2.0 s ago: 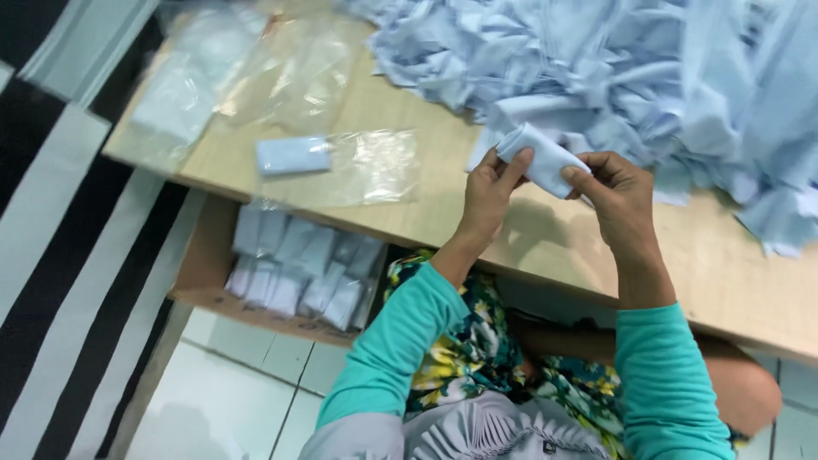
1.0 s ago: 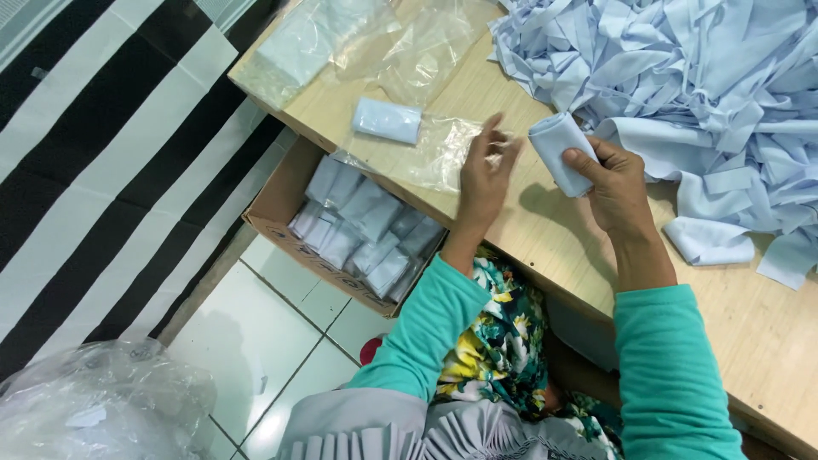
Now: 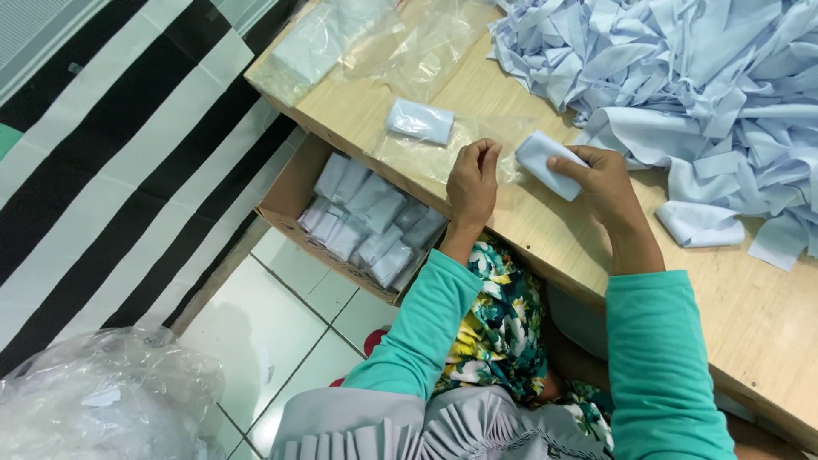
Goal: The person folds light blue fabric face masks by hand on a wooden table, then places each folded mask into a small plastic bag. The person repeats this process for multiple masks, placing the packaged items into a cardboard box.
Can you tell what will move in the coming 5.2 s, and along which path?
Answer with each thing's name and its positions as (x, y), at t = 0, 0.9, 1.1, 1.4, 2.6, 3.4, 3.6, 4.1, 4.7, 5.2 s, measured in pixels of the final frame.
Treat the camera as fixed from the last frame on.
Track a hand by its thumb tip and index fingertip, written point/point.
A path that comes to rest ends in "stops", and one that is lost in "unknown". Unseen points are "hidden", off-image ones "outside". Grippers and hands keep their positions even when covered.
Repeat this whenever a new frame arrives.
folded light blue fabric bundle: (551, 165) (520, 165) (515, 166) (527, 181) (502, 195) (496, 189) (495, 186) (489, 177) (451, 173) (439, 163)
folded light blue fabric bundle: (421, 121) (434, 147) (435, 156) (439, 156) (444, 138) (444, 138) (444, 138) (444, 138) (452, 145) (452, 138)
small clear plastic bag: (450, 144) (466, 169) (461, 176) (474, 179) (467, 176) (456, 171) stops
left hand: (498, 147)/(492, 149) (552, 176)/(548, 171) (550, 182)/(550, 179) (448, 193)/(457, 184) (462, 202)/(470, 164) (478, 208)/(481, 161) (483, 205)/(489, 161) (499, 197)/(510, 167) (529, 212)/(532, 179) (488, 187)/(477, 154)
right hand: (547, 166)/(550, 156) (540, 172)/(531, 170) (530, 182)/(520, 173) (535, 184)/(532, 167) (512, 187)/(510, 176) (505, 190)/(497, 186) (501, 185)/(490, 182) (506, 185)/(513, 170) (493, 187)/(490, 180) (492, 203)/(480, 178)

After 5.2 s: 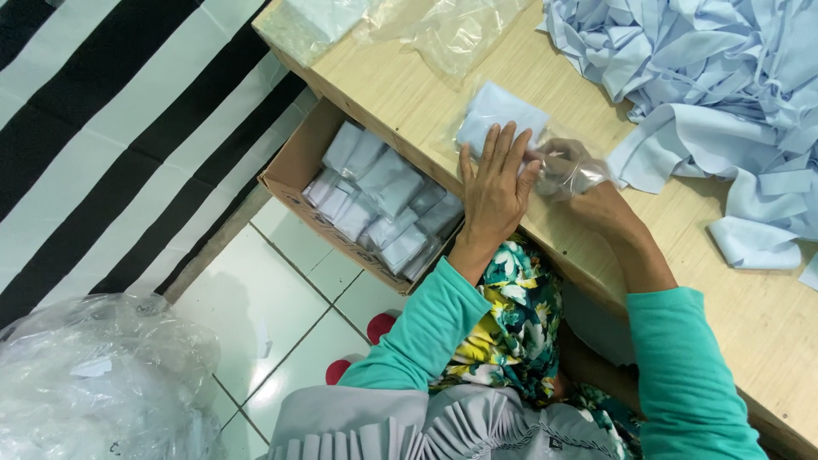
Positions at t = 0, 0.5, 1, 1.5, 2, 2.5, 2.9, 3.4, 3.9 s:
folded light blue fabric bundle: (486, 135) (477, 137) (479, 136) (489, 136) (479, 157) (528, 157) (587, 171) (711, 113) (588, 134)
folded light blue fabric bundle: (510, 110) (509, 110) (510, 108) (513, 104) (492, 127) (563, 130) (565, 144) (655, 106) (551, 124)
small clear plastic bag: (537, 146) (536, 147) (536, 147) (542, 148) (539, 151) (600, 108) (619, 123) (687, 108) (547, 176)
left hand: (538, 166)/(529, 129) (541, 168)/(528, 131) (537, 166)/(528, 128) (538, 128)/(549, 97) (517, 139)/(508, 115) (583, 86)/(567, 77) (619, 99)/(603, 94) (610, 107)/(597, 106) (531, 196)/(529, 184)
right hand: (539, 185)/(527, 156) (540, 186)/(529, 176) (579, 210)/(574, 208) (616, 196)/(598, 202) (623, 174)/(612, 174) (652, 128)/(668, 101) (624, 141)/(622, 149) (656, 136)/(653, 129) (566, 198)/(555, 177)

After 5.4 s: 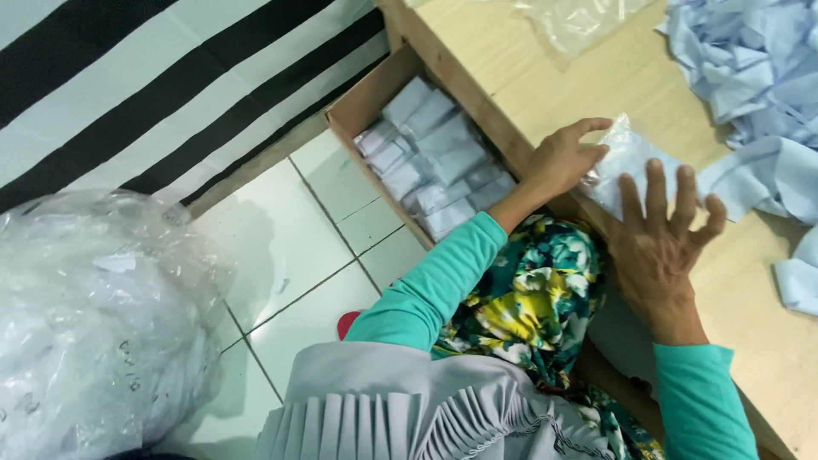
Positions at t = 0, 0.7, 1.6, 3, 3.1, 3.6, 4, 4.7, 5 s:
folded light blue fabric bundle: (645, 185) (495, 194) (410, 145) hidden hidden hidden hidden hidden hidden
folded light blue fabric bundle: (629, 156) (472, 171) (385, 136) hidden hidden hidden hidden hidden hidden
small clear plastic bag: (631, 169) (482, 175) (401, 143) hidden hidden hidden hidden hidden hidden
left hand: (603, 150)/(611, 127) (484, 193)/(458, 137) (382, 143)/(359, 144) outside outside outside outside outside outside
right hand: (594, 194)/(628, 177) (487, 181)/(503, 164) (433, 191)/(415, 165) outside outside outside outside outside outside

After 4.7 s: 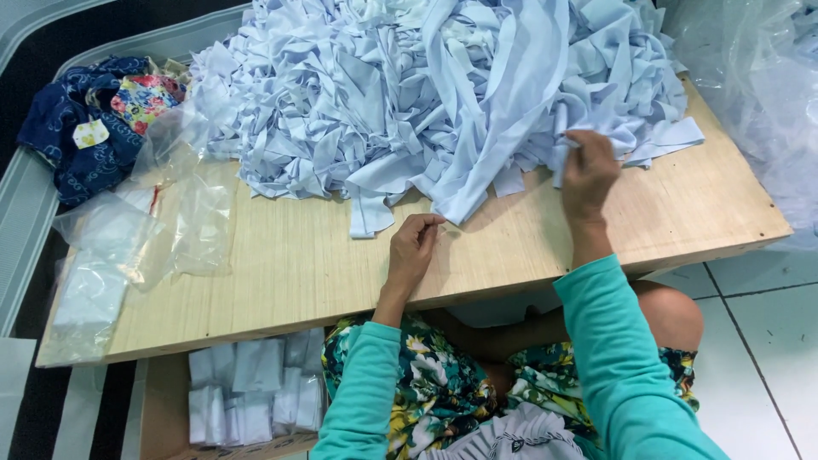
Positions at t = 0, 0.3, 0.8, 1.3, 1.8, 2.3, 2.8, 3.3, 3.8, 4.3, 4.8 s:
long light blue fabric strip: (511, 121) (512, 111) (484, 143) stops
wide light blue fabric piece: (594, 134) (540, 168) (526, 190) (508, 205) (461, 216) (448, 202) (446, 247) (458, 246) (451, 260) (476, 250) (466, 230)
left hand: (432, 225)/(441, 219) (433, 223)/(440, 215) (445, 231)/(440, 213) (438, 234)/(440, 222) (396, 225)/(382, 208) (364, 227)/(352, 207) (299, 266)/(320, 247) (391, 242)/(389, 220) (481, 240)/(501, 200) (401, 271)/(395, 261) (340, 242)/(348, 233)
right hand: (576, 142)/(566, 133) (461, 215)/(454, 216) (497, 187)/(488, 188) (594, 147)/(607, 131) (493, 190)/(500, 178) (508, 179)/(517, 170) (526, 213)/(511, 185) (518, 215)/(504, 197) (499, 231)/(479, 216) (553, 210)/(539, 190) (544, 195)/(534, 176)

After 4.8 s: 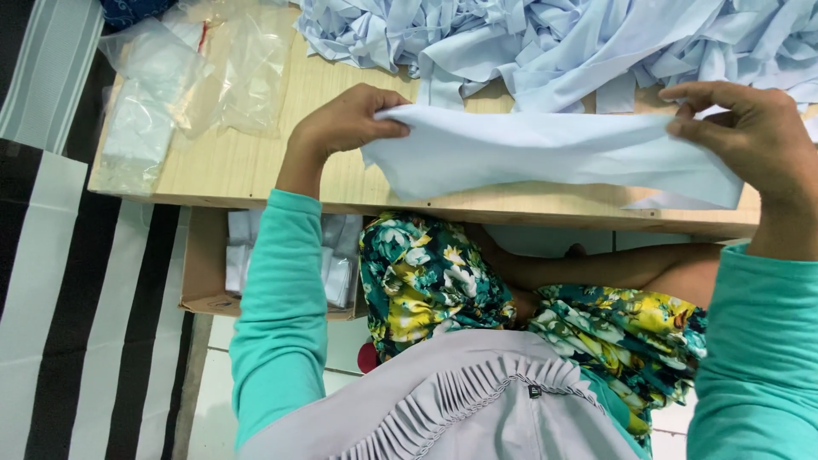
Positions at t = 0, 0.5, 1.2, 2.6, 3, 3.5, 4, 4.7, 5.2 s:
wide light blue fabric piece: (550, 151) (545, 110) (497, 160) (546, 198) (473, 133) (480, 129) (487, 115) (496, 121) (494, 122)
narrow light blue fabric piece: hidden (579, 156) hidden (487, 156) (488, 182) (493, 176) (498, 167) stops
left hand: (404, 131)/(413, 123) (383, 84)/(402, 49) (363, 181)/(365, 148) (350, 209)/(375, 192) (339, 192)/(354, 194) (406, 138)/(392, 130) (377, 115)/(384, 102) (376, 113)/(377, 101) (395, 121)/(397, 91)
right hand: (671, 127)/(667, 98) (681, 93)/(693, 75) (662, 182)/(642, 178) (640, 107)/(615, 113) (646, 209)/(616, 205) (581, 172)/(592, 154) (612, 161)/(611, 132) (692, 146)/(692, 136) (617, 173)/(627, 166)

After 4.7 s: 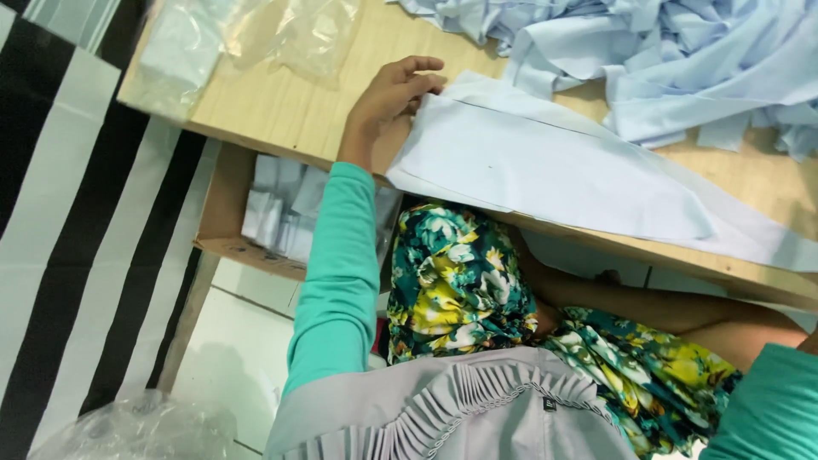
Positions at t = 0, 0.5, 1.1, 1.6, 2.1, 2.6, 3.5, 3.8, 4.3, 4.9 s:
wide light blue fabric piece: (569, 120) (565, 120) (555, 116) (544, 114) (546, 114) (552, 108) (555, 162) (552, 162) (544, 166) (582, 178)
narrow light blue fabric piece: (556, 169) (556, 169) (556, 169) (560, 170) (558, 172) (542, 165) (529, 189) (533, 193) (540, 197) (566, 202)
left hand: (440, 81)/(443, 67) (457, 94)/(468, 62) (458, 87)/(466, 60) (458, 86)/(466, 57) (459, 85)/(466, 56) (454, 82)/(464, 50) (425, 135)/(442, 115) (426, 153)/(441, 137) (406, 156)/(420, 142) (542, 167)/(560, 153)
right hand: (759, 191)/(762, 180) (678, 204)/(691, 198) (648, 174)/(660, 163) (425, 170)/(429, 164) (412, 179)/(417, 175) (582, 136)/(591, 113) (603, 173)/(599, 170) (605, 172)/(604, 168) (611, 175)/(597, 169) (622, 185)/(600, 175)

